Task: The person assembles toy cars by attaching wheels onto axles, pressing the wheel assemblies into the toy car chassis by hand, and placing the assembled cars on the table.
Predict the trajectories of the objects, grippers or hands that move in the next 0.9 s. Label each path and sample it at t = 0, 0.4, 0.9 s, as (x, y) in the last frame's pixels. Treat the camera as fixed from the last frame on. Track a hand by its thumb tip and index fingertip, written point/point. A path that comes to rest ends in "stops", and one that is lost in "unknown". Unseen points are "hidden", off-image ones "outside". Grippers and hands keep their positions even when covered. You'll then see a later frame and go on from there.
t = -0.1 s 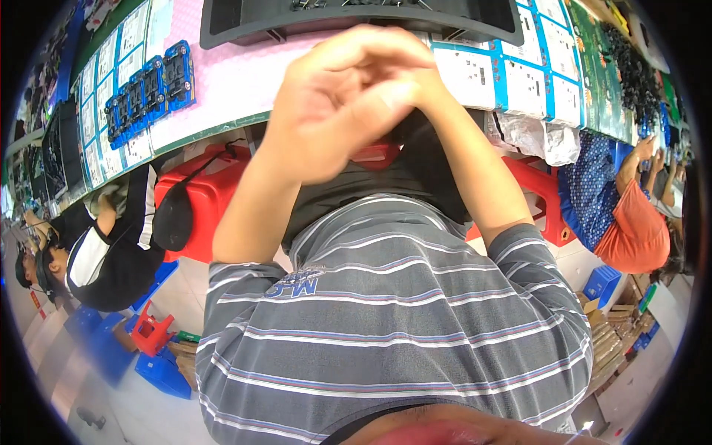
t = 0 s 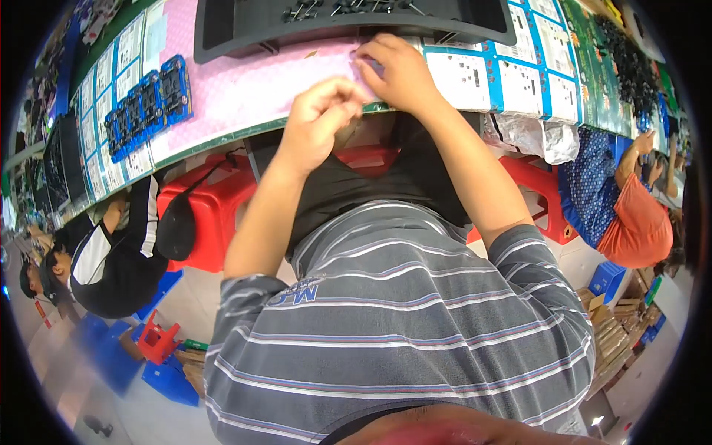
left hand: (351, 106)/(365, 101) (433, 177)/(435, 180) (427, 197)/(429, 197)

